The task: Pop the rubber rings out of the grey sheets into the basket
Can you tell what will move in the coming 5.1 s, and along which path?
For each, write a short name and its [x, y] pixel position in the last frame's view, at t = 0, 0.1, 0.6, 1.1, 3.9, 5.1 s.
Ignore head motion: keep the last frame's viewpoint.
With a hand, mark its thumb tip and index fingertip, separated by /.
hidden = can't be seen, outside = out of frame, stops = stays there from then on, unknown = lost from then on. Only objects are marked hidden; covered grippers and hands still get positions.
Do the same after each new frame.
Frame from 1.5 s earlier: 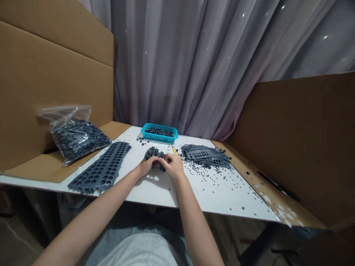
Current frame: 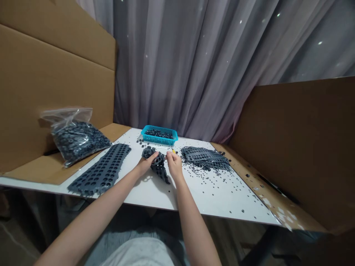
grey perforated rubber sheet: [157, 162] [157, 164] [156, 163] [154, 164] [153, 155] [151, 157]
left hand: [158, 152]/[156, 156] [159, 155]/[158, 157] [159, 152]/[154, 159] [154, 148]/[152, 154] [152, 144]/[149, 151] [156, 149]/[149, 153]
right hand: [168, 151]/[167, 160] [163, 154]/[163, 163] [160, 155]/[162, 162] [165, 153]/[166, 161] [166, 144]/[165, 154] [162, 149]/[164, 156]

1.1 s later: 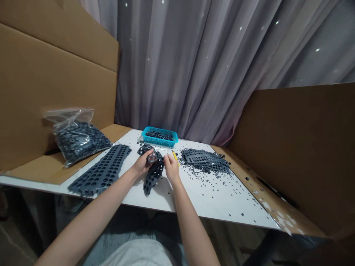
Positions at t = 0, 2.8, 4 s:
grey perforated rubber sheet: [155, 166] [154, 157] [152, 158]
right hand: [165, 155]/[166, 163] [167, 146]/[166, 156] [163, 150]/[164, 158]

